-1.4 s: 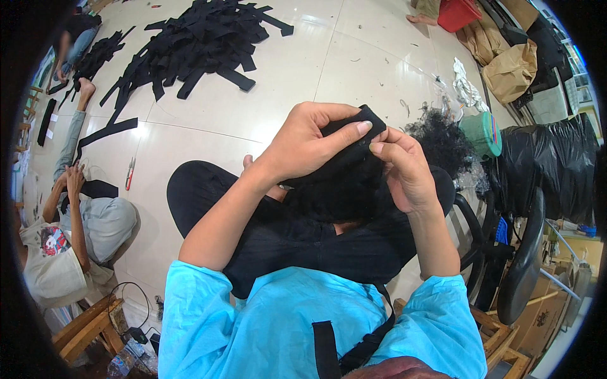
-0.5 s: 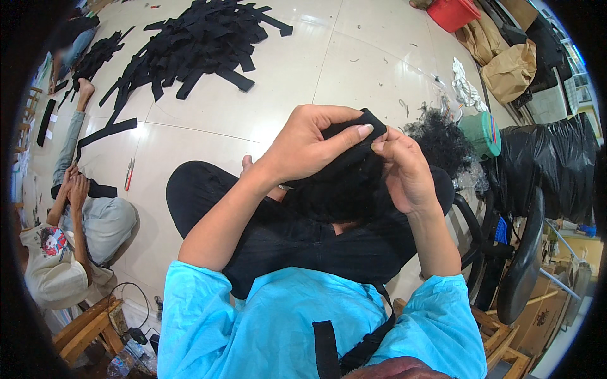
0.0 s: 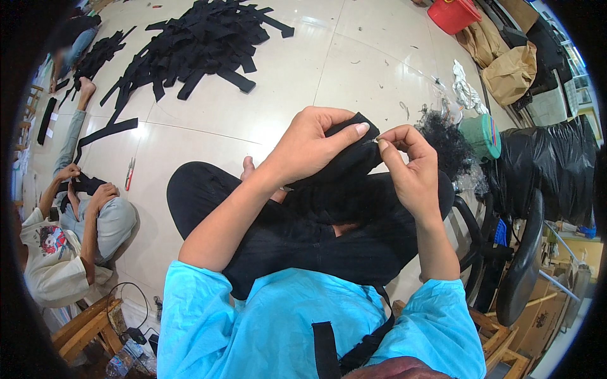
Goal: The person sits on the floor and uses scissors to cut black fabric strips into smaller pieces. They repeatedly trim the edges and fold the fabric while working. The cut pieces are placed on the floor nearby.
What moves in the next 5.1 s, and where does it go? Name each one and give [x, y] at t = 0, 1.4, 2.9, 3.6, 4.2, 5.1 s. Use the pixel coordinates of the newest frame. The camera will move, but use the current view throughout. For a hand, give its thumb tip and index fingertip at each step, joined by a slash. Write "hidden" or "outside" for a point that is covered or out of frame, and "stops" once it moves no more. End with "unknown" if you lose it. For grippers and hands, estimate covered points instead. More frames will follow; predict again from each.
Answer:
black fabric strip: [345, 156] [344, 169] [349, 169] [354, 168] [357, 187] [341, 182]
left hand: [363, 131]/[364, 133] [369, 156]/[361, 158] [351, 188]/[349, 176] [344, 185]/[345, 174] [368, 183]/[362, 176] [366, 171]/[348, 172]
right hand: [384, 143]/[382, 144] [420, 123]/[416, 118] [389, 162]/[414, 170] [490, 125]/[478, 122] [390, 168]/[416, 181] [470, 131]/[477, 148]

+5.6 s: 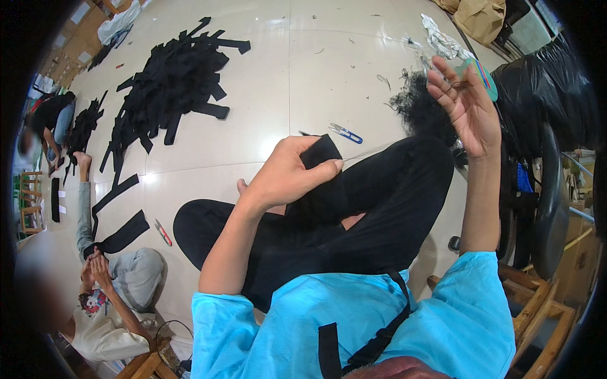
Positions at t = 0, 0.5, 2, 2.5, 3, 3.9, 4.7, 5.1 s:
black fabric strip: [322, 180] [307, 170] [334, 154] [299, 179] [304, 159] [302, 157] [303, 165] [309, 167]
left hand: [338, 167]/[332, 169] [320, 150]/[317, 153] [323, 175]/[318, 168] [304, 164]/[296, 163] [301, 140]/[298, 141] [300, 136]/[296, 141] [302, 139]/[298, 146] [320, 141]/[316, 149]
right hand: [467, 61]/[452, 66] [376, 173]/[391, 162] [389, 109]/[416, 121] [473, 97]/[467, 101] [444, 109]/[447, 111] [464, 86]/[467, 85] [477, 66]/[480, 64] [331, 172]/[325, 144]

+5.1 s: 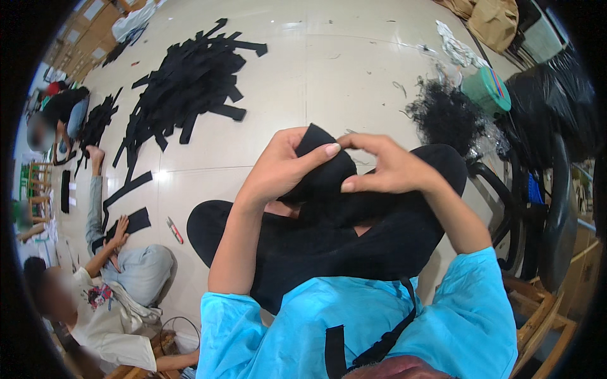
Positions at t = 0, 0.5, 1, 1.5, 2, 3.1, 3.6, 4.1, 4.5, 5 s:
left hand: [336, 149]/[332, 155] [314, 128]/[328, 132] [328, 141]/[336, 139] [325, 132]/[340, 130] [327, 136]/[341, 130] [326, 133]/[341, 130] [323, 129]/[340, 123] [325, 129]/[340, 125] [338, 142]/[345, 142] [341, 154]/[336, 156]
right hand: [347, 179]/[341, 151] [345, 149]/[339, 150] [356, 142]/[350, 138] [346, 149]/[344, 145] [350, 147]/[348, 148] [346, 142]/[347, 146] [352, 135]/[350, 133] [356, 134]/[355, 135] [363, 130]/[359, 129] [404, 95]/[400, 98]

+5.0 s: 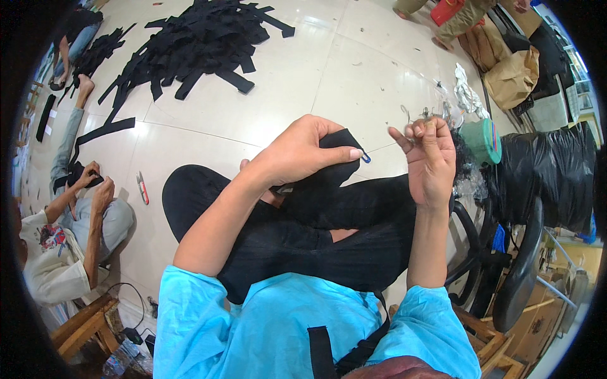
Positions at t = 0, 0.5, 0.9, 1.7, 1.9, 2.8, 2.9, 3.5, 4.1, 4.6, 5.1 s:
left hand: [359, 157]/[349, 157] [357, 147]/[349, 148] [360, 167]/[348, 164] [360, 167]/[349, 165] [358, 165]/[347, 165] [357, 179]/[350, 174] [358, 175]/[348, 173] [352, 159]/[338, 162] [353, 143]/[338, 158] [352, 137]/[331, 158] [348, 137]/[325, 163]
right hand: [433, 123]/[427, 125] [365, 159]/[372, 161] [437, 124]/[440, 142] [365, 170]/[362, 163] [372, 165]/[374, 163] [458, 121]/[451, 128] [452, 120]/[439, 124] [382, 167]/[404, 186] [407, 134]/[399, 142] [451, 151]/[448, 167] [360, 167]/[369, 169]

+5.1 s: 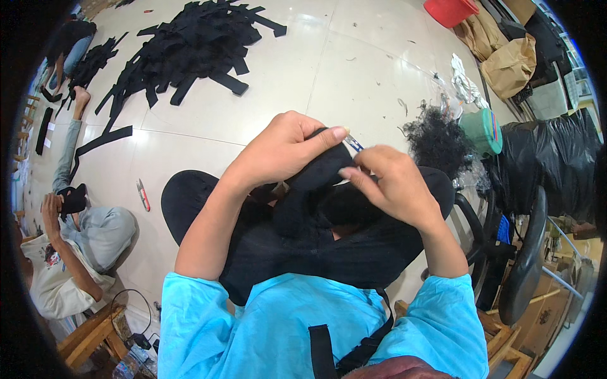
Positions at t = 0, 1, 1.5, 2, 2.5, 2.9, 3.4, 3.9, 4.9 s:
black fabric strip: [318, 171] [320, 173] [322, 173] [326, 162] [338, 150] [335, 153] [375, 127] [347, 160] [262, 218]
left hand: [340, 135]/[319, 163] [338, 156]/[325, 158] [357, 161]/[344, 161] [344, 150]/[341, 144] [339, 121]/[338, 119] [341, 132]/[336, 123] [340, 144]/[338, 130] [309, 184]/[312, 164] [230, 217]/[227, 214]
right hand: [354, 165]/[365, 166] [370, 172]/[393, 178] [443, 117]/[428, 129] [380, 145]/[404, 146] [423, 108]/[429, 105] [378, 146]/[390, 137] [413, 123]/[449, 131] [447, 140]/[473, 141] [467, 156]/[463, 161]

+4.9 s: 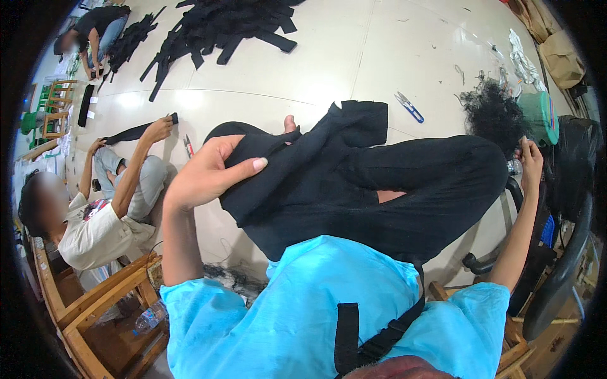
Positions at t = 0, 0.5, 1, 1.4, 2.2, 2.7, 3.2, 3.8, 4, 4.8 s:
black fabric strip: [294, 163] [287, 161] [285, 166] [326, 151] [321, 164] [321, 164] [321, 164] [321, 164] [320, 151] [304, 161]
left hand: [266, 165]/[265, 163] [264, 173]/[265, 163] [259, 190]/[256, 173] [256, 184]/[254, 169] [242, 182]/[228, 155] [373, 123]/[370, 104] [359, 130]/[354, 128] [267, 154]/[248, 130] [271, 184]/[249, 169] [297, 109]/[304, 106]
right hand: [524, 138]/[519, 144] [508, 123]/[505, 120] [505, 119]/[503, 115] [509, 121]/[507, 118] [517, 114]/[511, 103] [401, 114]/[374, 107] [384, 137]/[398, 127] [513, 89]/[507, 87] [563, 150]/[566, 150] [321, 154]/[318, 142]

